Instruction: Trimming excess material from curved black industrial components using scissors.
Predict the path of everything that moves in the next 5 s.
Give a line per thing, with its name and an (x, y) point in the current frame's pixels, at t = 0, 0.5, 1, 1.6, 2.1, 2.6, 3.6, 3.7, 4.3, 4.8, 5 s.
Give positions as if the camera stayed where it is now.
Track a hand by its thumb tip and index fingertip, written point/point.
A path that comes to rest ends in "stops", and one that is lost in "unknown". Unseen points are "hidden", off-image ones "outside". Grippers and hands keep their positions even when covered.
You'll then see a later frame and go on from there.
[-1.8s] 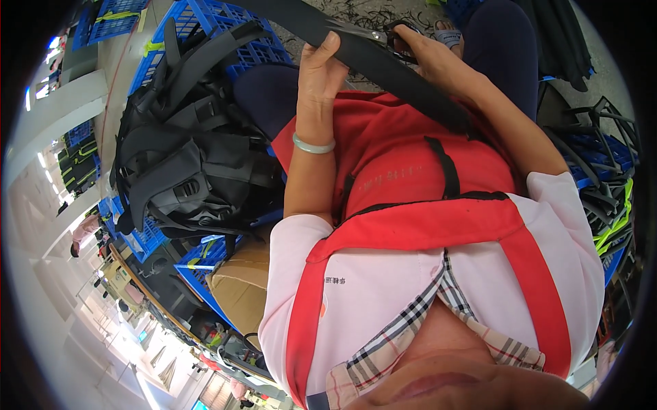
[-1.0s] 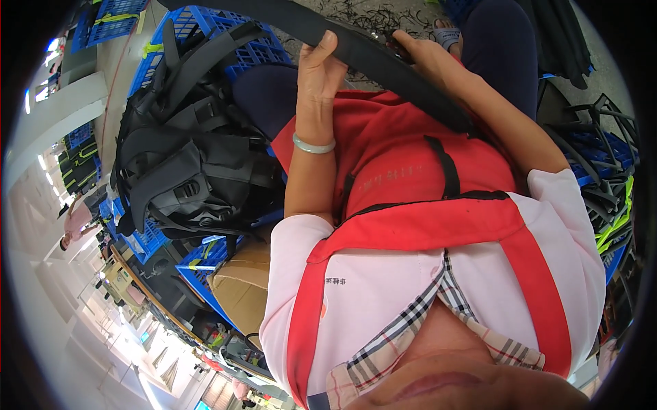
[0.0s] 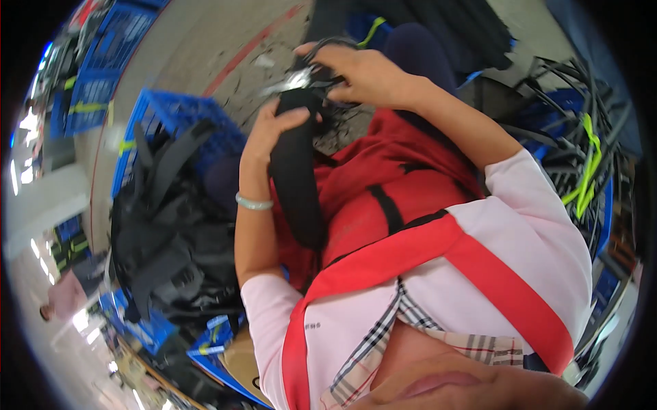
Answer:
black-handled metal scissors: (306, 78) outside (467, 11) (313, 33) (304, 49) (274, 100) (292, 86) (289, 94) (300, 125) (304, 127) (307, 126)
curved black padded strap: hidden hidden hidden hidden (161, 181) (215, 122) (197, 131) (200, 135) (209, 142) (210, 139) (213, 138)
left hand: (308, 109)/(314, 108) (267, 89)/(273, 80) (347, 162)/(350, 136) (307, 385)/outside (137, 204)/(129, 191) (323, 149)/(317, 142) (248, 125)/(239, 119) (256, 130)/(247, 124) (250, 143)/(239, 136) (255, 144)/(246, 136) (256, 141)/(246, 132)
right hand: (334, 88)/(313, 61) (436, 4)/(449, 3) (460, 20)/(470, 19) (318, 40)/(315, 39) (320, 60)/(318, 55) (279, 123)/(285, 123) (288, 122)/(290, 108) (285, 125)/(287, 112) (318, 157)/(309, 126) (317, 154)/(314, 129) (316, 148)/(312, 129)

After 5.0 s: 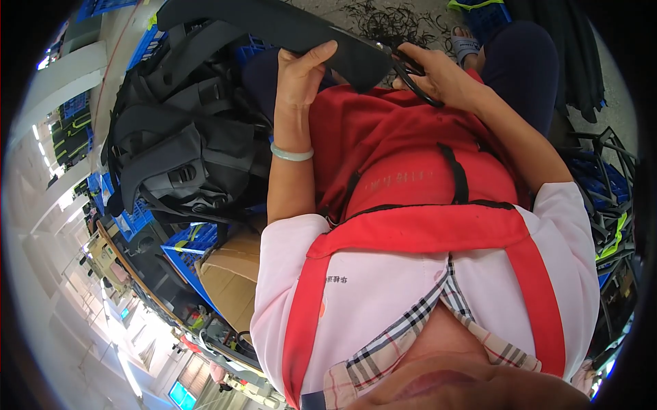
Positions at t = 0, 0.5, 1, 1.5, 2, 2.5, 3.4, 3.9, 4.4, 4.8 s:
black-handled metal scissors: (394, 55) (393, 46) (391, 53) (392, 53) (392, 55) (401, 51) (392, 34) (387, 31) (384, 34) (395, 37)
curved black padded strap: (279, 24) (288, 20) (296, 24) (299, 25) (300, 27) (303, 23) (318, 15) (315, 12) (314, 14) (320, 19)
left hand: (332, 46)/(324, 32) (330, 40)/(324, 27) (342, 41)/(334, 29) (342, 43)/(334, 29) (342, 43)/(333, 28) (324, 32)/(317, 19) (320, 19)/(319, 8) (327, 25)/(318, 13) (334, 26)/(323, 12) (307, 14)/outside
right hand: (396, 83)/(397, 61) (399, 71)/(397, 48) (395, 80)/(395, 55) (397, 77)/(398, 54) (400, 80)/(398, 57) (403, 73)/(400, 51) (401, 60)/(400, 37) (399, 61)/(395, 26) (398, 62)/(391, 31) (398, 61)/(394, 36)

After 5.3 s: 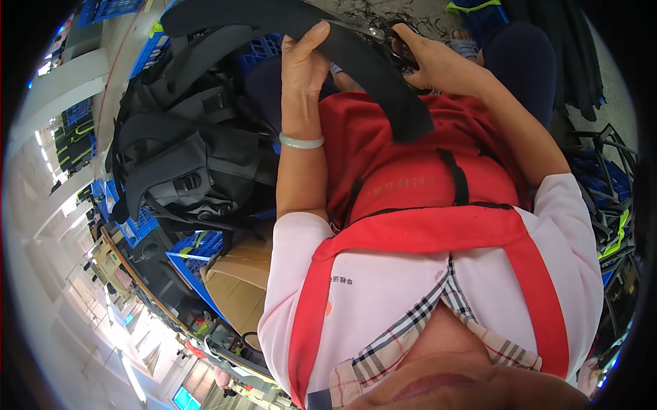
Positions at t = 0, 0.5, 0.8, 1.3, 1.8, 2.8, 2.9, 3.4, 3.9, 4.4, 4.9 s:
black-handled metal scissors: (386, 38) (387, 40) (394, 39) (385, 34) (391, 38) (388, 10) (385, 14) (380, 29) (382, 39) (388, 31) (380, 34)
curved black padded strap: (308, 18) (314, 22) (322, 23) (315, 15) (319, 18) (291, 10) (278, 14) (304, 18) (310, 20) stops
left hand: (325, 30)/(314, 17) (333, 33)/(324, 19) (342, 33)/(338, 18) (336, 25)/(328, 14) (337, 27)/(331, 18) (322, 12)/(311, 4) (304, 14)/(293, 3) (332, 23)/(320, 13) (334, 27)/(323, 17) (311, 26)/(300, 8) (334, 28)/(321, 16)
right hand: (406, 74)/(395, 35) (401, 63)/(392, 40) (403, 61)/(399, 38) (394, 62)/(393, 30) (400, 64)/(395, 36) (399, 30)/(401, 11) (398, 32)/(399, 13) (378, 71)/(391, 32) (382, 65)/(393, 44) (386, 59)/(399, 42) (382, 66)/(393, 41)

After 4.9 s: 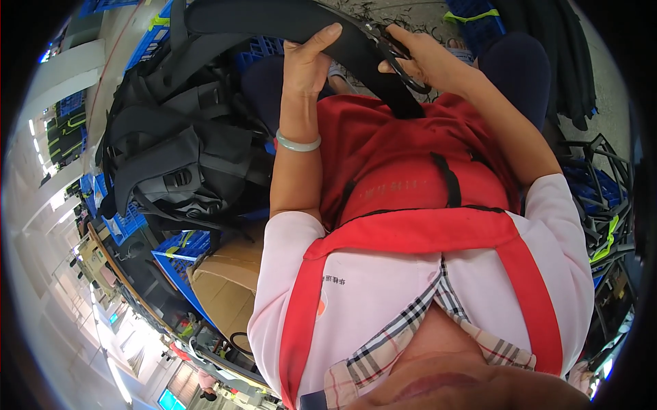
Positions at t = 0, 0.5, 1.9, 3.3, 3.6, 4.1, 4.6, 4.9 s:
black-handled metal scissors: (380, 38) (388, 36) (440, 1) (476, 22) (438, 16) (398, 25) (418, 59) (418, 62)
curved black padded strap: (313, 20) (322, 23) (412, 59) (319, 10) (310, 16) (280, 14) (305, 22) (312, 25)
left hand: (337, 29)/(325, 17) (349, 36)/(340, 14) (406, 45)/(401, 38) (314, 10)/outside (367, 23)/(352, 3) (371, 26)/(360, 16) (361, 43)/(349, 24) (370, 53)/(360, 35)
right hand: (380, 70)/(392, 46) (383, 65)/(396, 42) (413, 13)/(420, 16) (435, 31)/(439, 21) (402, 29)/(407, 22) (380, 43)/(384, 41) (420, 104)/(426, 74) (419, 107)/(423, 71)

